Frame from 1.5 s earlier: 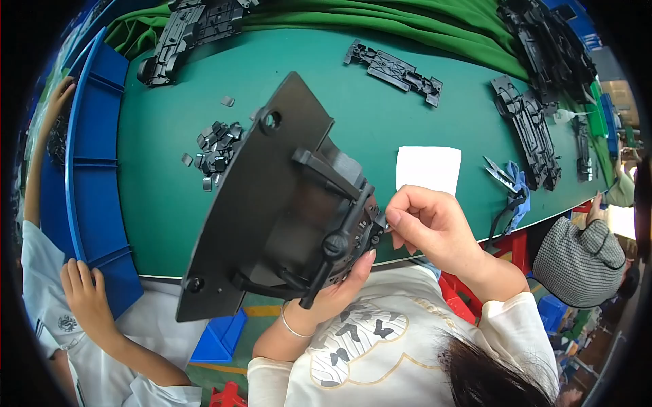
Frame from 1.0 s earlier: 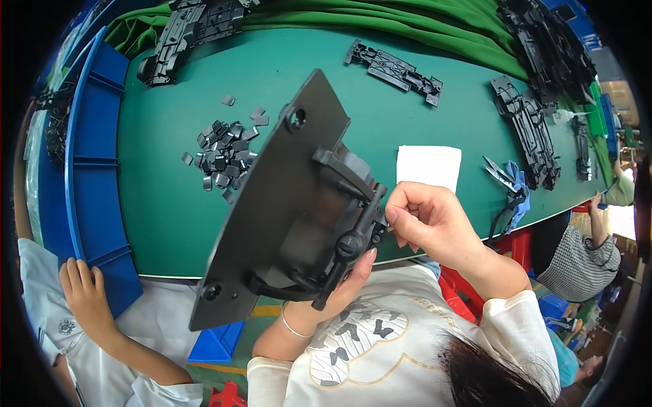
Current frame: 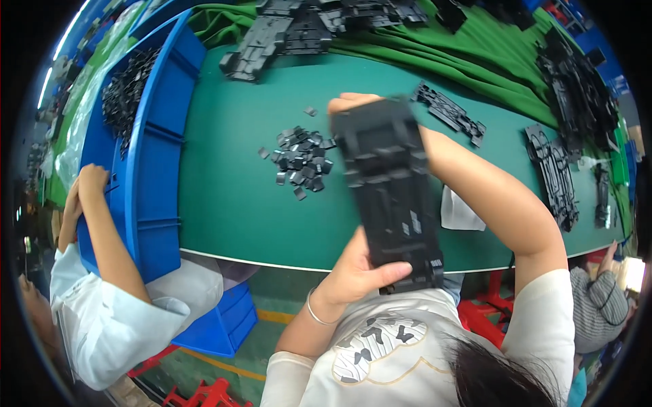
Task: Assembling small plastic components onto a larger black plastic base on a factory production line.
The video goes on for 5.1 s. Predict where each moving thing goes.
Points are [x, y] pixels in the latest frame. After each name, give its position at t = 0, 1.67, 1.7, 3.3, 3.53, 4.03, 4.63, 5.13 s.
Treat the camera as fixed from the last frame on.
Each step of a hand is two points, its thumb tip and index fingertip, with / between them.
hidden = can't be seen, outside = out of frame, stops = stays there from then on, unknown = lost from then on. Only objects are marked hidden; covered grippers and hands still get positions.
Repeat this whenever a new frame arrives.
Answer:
black plastic toy car chassis: [392, 193] [377, 187] [377, 188] [372, 168] [373, 167] [373, 168] [388, 165] [355, 176]
small black plastic tab: [436, 265] [439, 244] [439, 244] [426, 208] [427, 208] [428, 208] [431, 206] [420, 204]
small black plastic tab: hidden [466, 205] [466, 205] [406, 258] [406, 258] [405, 257] [406, 254] [403, 258]
left hand: [407, 273]/[404, 219] [414, 267]/[408, 203] [414, 266]/[408, 203] [421, 270]/[401, 214] [420, 269]/[402, 214] [421, 269]/[405, 216] [423, 263]/[407, 214] [412, 269]/[400, 225]
right hand: [342, 147]/[336, 127] [478, 214]/[478, 208] [478, 214]/[478, 208] [416, 273]/[415, 261] unknown

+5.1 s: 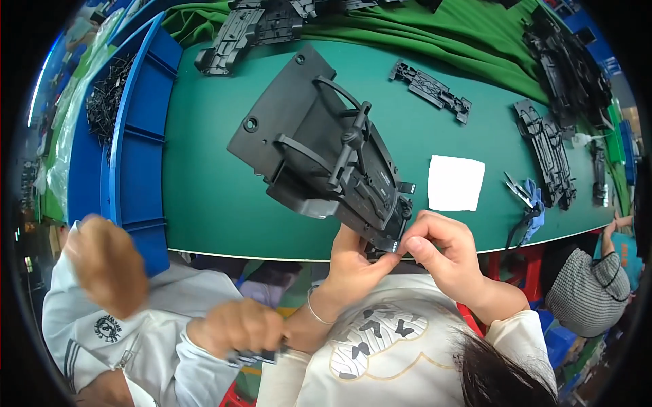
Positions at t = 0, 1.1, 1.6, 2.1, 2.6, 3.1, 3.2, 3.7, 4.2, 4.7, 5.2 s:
black plastic toy car chassis: [336, 163] [321, 170] [348, 172] [554, 151] stops
black plastic toy car chassis: hidden hidden outside outside outside [338, 148] [321, 198] [341, 198] [354, 200] [350, 197] hidden
small black plastic tab: hidden hidden hidden hidden hidden hidden hidden hidden hidden [428, 146] [456, 186]
left hand: [402, 255]/[386, 210] [400, 243]/[384, 211] [407, 270]/[367, 190] [410, 255]/[408, 205] [409, 248]/[419, 224] [327, 239]/[341, 179] [347, 212]/[346, 176] [359, 219]/[349, 185] [367, 223]/[358, 190] [361, 222]/[348, 191] unknown
right hand: [406, 244]/[406, 247] [401, 254]/[406, 234] [405, 263]/[431, 193] [566, 169]/[586, 156] [345, 21]/outside [422, 206]/[402, 166] [436, 261]/[404, 245] [319, 114]/[317, 104] [311, 109]/[314, 103] [434, 151]/[430, 141] [469, 194]/[467, 188]

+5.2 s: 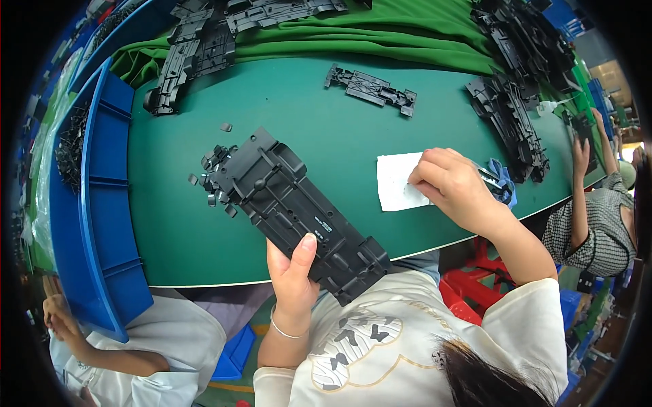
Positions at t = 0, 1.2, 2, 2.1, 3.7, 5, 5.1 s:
black plastic toy car chassis: hidden [298, 212] [287, 214] [284, 214] [273, 211] [292, 211] [295, 212]
small black plastic tab: [412, 182] [406, 196] [372, 237] [370, 236] [369, 237] [371, 248] [374, 249]
right hand: [428, 187]/[423, 182] [413, 198]/[413, 183] [392, 255]/[378, 241] [390, 253]/[377, 239] [387, 252]/[375, 236] [240, 122]/[243, 119] [244, 116]/[250, 119]

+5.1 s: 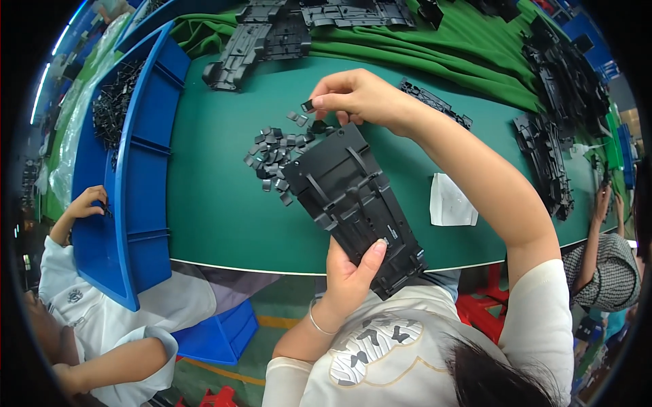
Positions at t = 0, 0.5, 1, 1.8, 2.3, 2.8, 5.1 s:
small black plastic tab: [421, 255] [417, 254] [422, 261] [418, 253] [421, 255] [420, 255] [415, 238]
small black plastic tab: [308, 106] [462, 163] [473, 207] [463, 200] [460, 199] [462, 197] [389, 276]
left hand: [382, 244]/[370, 217] [371, 239]/[357, 213] [370, 238]/[351, 207] [372, 238]/[356, 212] [374, 240]/[359, 214] [374, 239]/[358, 213] [377, 233]/[376, 191]
right hand: [315, 107]/[318, 111] [470, 165]/[460, 156] [474, 204]/[478, 197] [471, 206]/[469, 196] [471, 205]/[471, 199] [472, 203]/[477, 201] [407, 291]/[394, 283]

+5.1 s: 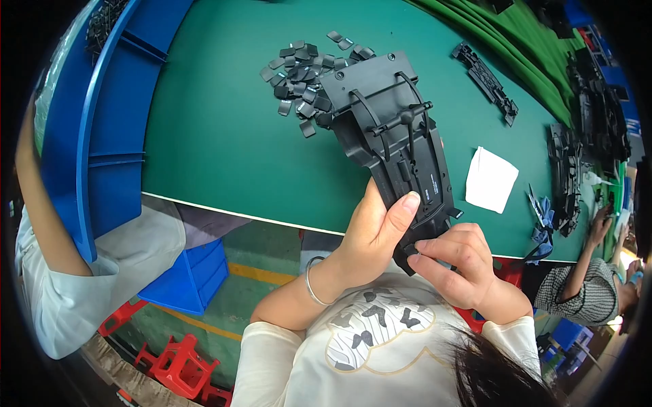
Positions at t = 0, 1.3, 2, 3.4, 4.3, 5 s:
black plastic toy car chassis: [397, 158] [404, 151] [399, 148] [397, 144] [387, 185] [406, 203]
small black plastic tab: [455, 213] [458, 212] [457, 208] [459, 205] [469, 202] [483, 204]
left hand: [416, 196]/[418, 147] [421, 202]/[425, 145] [425, 208]/[426, 145] [426, 208]/[423, 140] [432, 289]/[424, 157] [423, 304]/[441, 155]
right hand: [425, 270]/[419, 259] [418, 262]/[420, 256] [418, 264]/[420, 258] [420, 263]/[421, 254] [423, 262]/[426, 257] [421, 257]/[430, 266]

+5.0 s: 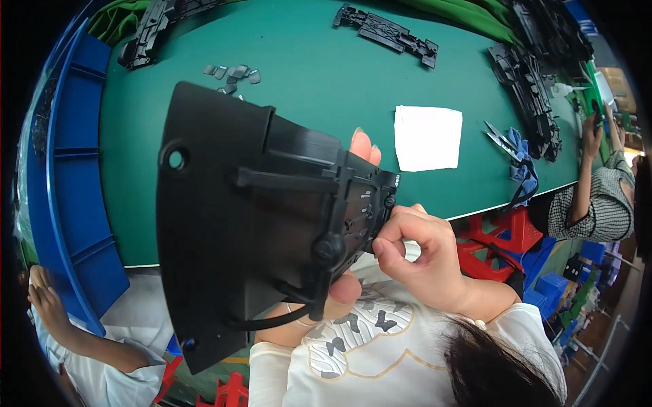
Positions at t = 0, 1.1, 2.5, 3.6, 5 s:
black plastic toy car chassis: [290, 216] [312, 223] [305, 217] [295, 218] [339, 183]
left hand: [332, 316]/[336, 142] [344, 287]/[350, 147] [344, 306]/[353, 149] [378, 294]/[350, 147] [242, 169]/[374, 134]
right hand: [376, 247]/[388, 253] [380, 249]/[391, 250] [382, 247]/[392, 249] [382, 248]/[387, 247] [405, 215]/[406, 197]

